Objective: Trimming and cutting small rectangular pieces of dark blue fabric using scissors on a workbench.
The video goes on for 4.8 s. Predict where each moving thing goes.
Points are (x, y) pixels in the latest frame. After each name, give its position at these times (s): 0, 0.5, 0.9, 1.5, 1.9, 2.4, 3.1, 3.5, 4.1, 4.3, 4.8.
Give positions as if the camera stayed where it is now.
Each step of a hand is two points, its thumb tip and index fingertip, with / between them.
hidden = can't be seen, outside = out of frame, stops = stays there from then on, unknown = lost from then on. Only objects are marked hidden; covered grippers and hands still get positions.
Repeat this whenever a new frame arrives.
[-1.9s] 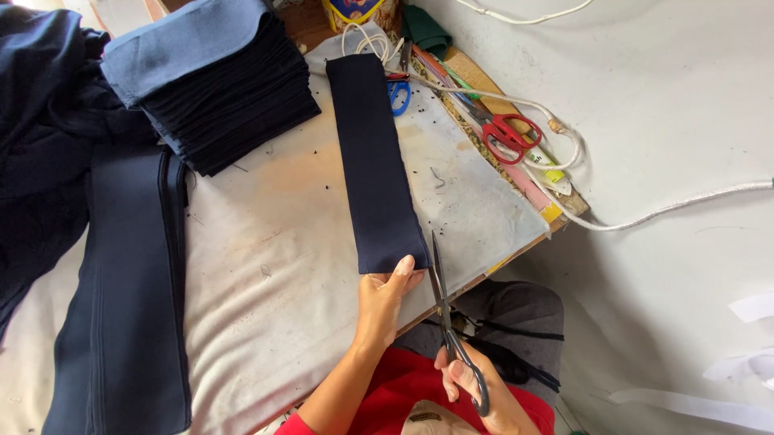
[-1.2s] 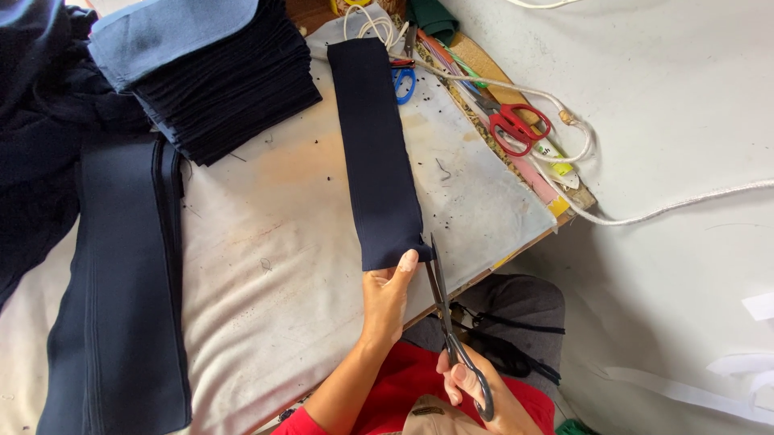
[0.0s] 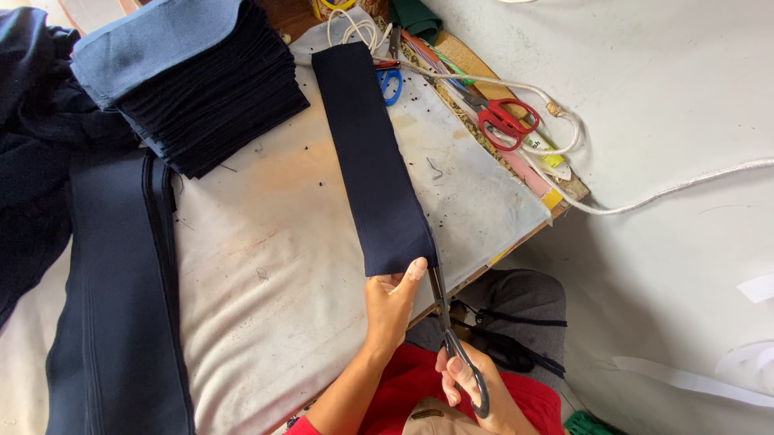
large black tailor's scissors: (445, 320) (446, 319) (445, 319) (451, 315) (443, 318) (435, 300) (435, 309) (442, 303) (440, 302) stops
dark blue fabric strip: (373, 162) (372, 161) (371, 164) (373, 164) (361, 160) (363, 160) (362, 160) (377, 175) (371, 172) (370, 169) (377, 185)
left hand: (423, 261)/(390, 303) (421, 260)/(386, 300) (420, 260)/(386, 301) (385, 242)/(399, 230) (391, 245)/(387, 221) (391, 250)/(389, 221) (392, 251)/(386, 218) (404, 273)/(399, 235) (396, 261)/(399, 240) (388, 258)/(393, 236) (396, 272)/(389, 221)
right hand: (448, 355)/(438, 373) (440, 352)/(448, 377) (438, 360)/(457, 381) (444, 359)/(458, 381) (439, 357)/(447, 378) (436, 334)/(433, 357) (427, 344)/(438, 366) (446, 330)/(435, 354) (433, 337)/(448, 362) (432, 340)/(439, 366) (437, 331)/(439, 359)

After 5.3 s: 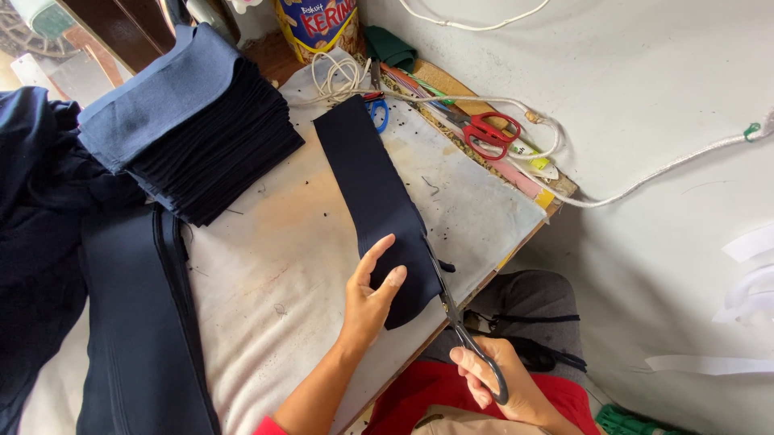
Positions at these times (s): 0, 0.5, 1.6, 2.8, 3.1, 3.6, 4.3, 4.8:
dark blue fabric strip: (380, 208) (393, 224) (399, 240) (401, 250) (401, 251) (404, 255) (408, 261) (410, 265)
left hand: (400, 270)/(394, 239) (416, 290)/(403, 242) (414, 292)/(400, 239) (413, 291)/(400, 239) (404, 273)/(392, 238) (412, 292)/(398, 237) (407, 290)/(396, 233) (413, 295)/(399, 237)
right hand: (451, 350)/(471, 371) (464, 339)/(460, 363) (461, 334)/(462, 363) (456, 330)/(461, 360) (451, 338)/(463, 363) (460, 322)/(457, 352) (461, 324)/(451, 350) (455, 326)/(461, 355)

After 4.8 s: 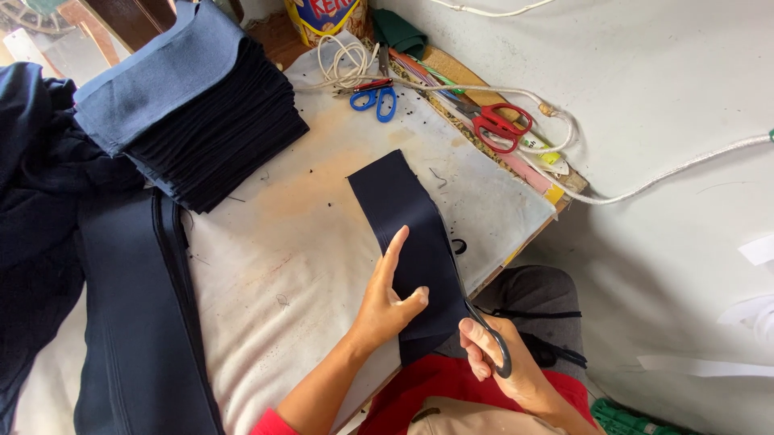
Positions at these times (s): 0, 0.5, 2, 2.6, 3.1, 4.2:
dark blue fabric strip: (418, 259) (414, 262) (412, 276) (419, 280) stops
left hand: (420, 290)/(407, 230) (409, 277)/(399, 224) (399, 273)/(382, 216) (409, 281)/(397, 221) stops

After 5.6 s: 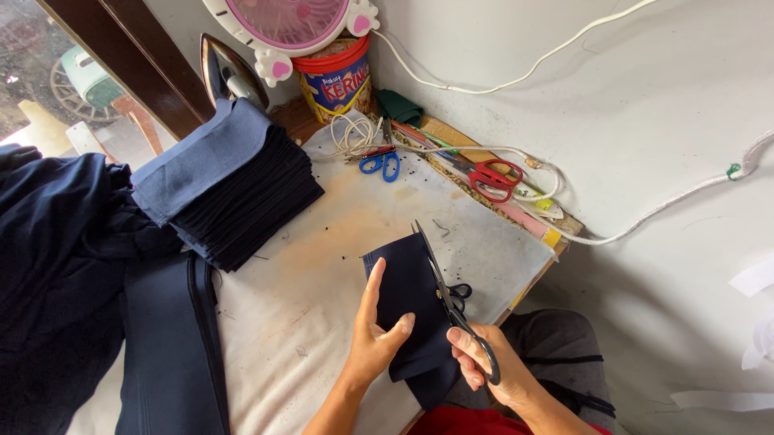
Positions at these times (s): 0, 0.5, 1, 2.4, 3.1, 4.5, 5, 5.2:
large black tailor's scissors: (447, 301) (445, 301) (456, 239) (452, 211) stops
dark blue fabric strip: (411, 314) (410, 313) (389, 304) (399, 326) (392, 313) (414, 341) stops
thin dark fabric offcut: (460, 295) (460, 295) (443, 288) hidden hidden hidden hidden hidden
left hand: (407, 316)/(383, 263) (405, 315)/(381, 262) (359, 285)/(316, 251) (358, 283)/(372, 260) (337, 273)/(378, 262) (395, 311)/(400, 286) (406, 323)/(408, 293) (398, 313)/(405, 302)
right hand: (447, 329)/(461, 356) (446, 333)/(460, 357) (449, 273)/(465, 282) (444, 348)/(428, 339) (406, 362)/(371, 354) (411, 298)/(412, 298) (415, 302)/(418, 302) (417, 312)/(423, 311)

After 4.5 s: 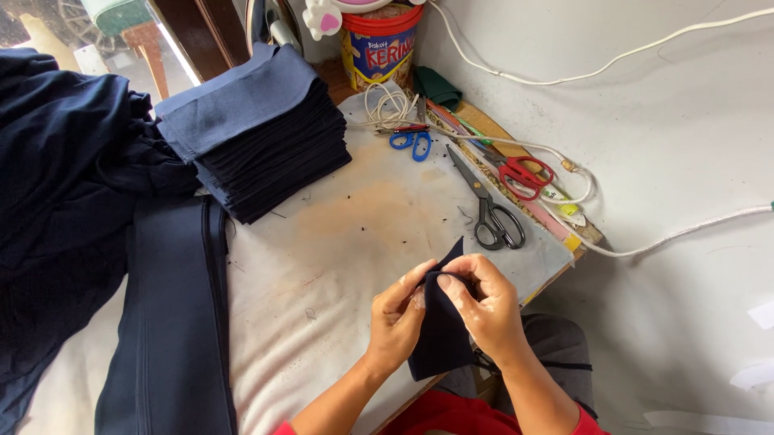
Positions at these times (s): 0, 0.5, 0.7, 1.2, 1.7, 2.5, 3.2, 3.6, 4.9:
dark blue fabric strip: (440, 320) (444, 321) (442, 323) (449, 326) (448, 336) (409, 286) (388, 266) (390, 270) (333, 252)
left hand: (423, 288)/(432, 264) (434, 301)/(439, 272) (430, 290)/(437, 281) (428, 295)/(438, 287) (449, 312)/(454, 300) (363, 249)/(367, 246) (329, 239)/(327, 237) (328, 243)/(324, 241) (267, 226)/(269, 223)
right hand: (445, 278)/(444, 277) (448, 282)/(450, 282) (451, 292)/(457, 291) (485, 292)/(486, 294) (474, 312)/(481, 303) (450, 292)/(448, 290) (444, 271)/(449, 259) (443, 288)/(452, 284) (386, 271)/(394, 248)

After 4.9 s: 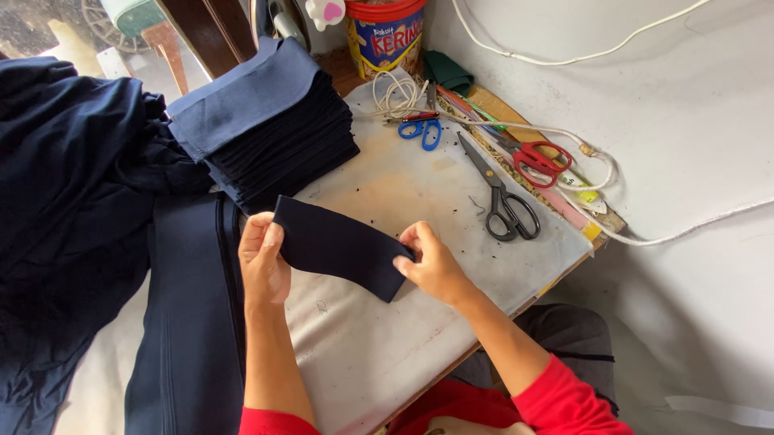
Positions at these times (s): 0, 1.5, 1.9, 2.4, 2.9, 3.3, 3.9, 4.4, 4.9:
large black tailor's scissors: (498, 190) (492, 183) (514, 224) (496, 325) (494, 324) (495, 325) (498, 220) (485, 215) (469, 209)
dark blue fabric strip: (341, 247) (395, 268) (394, 269) (393, 270) (393, 271) (393, 271) (393, 271) (410, 228) (192, 32)
left hand: (275, 223)/(277, 220) (447, 291)/(441, 280) (444, 288)/(443, 279) (444, 288)/(448, 285) (442, 293)/(447, 289) (443, 295)/(447, 291) (437, 284)/(437, 276) (386, 244)/(386, 228) (399, 243)/(397, 230)
right hand: (396, 264)/(403, 241) (492, 215)/(503, 203) (535, 272)/(538, 256) (490, 384)/(520, 360) (486, 382)/(517, 349) (486, 372)/(528, 358) (514, 267)/(525, 249) (432, 211)/(437, 209) outside

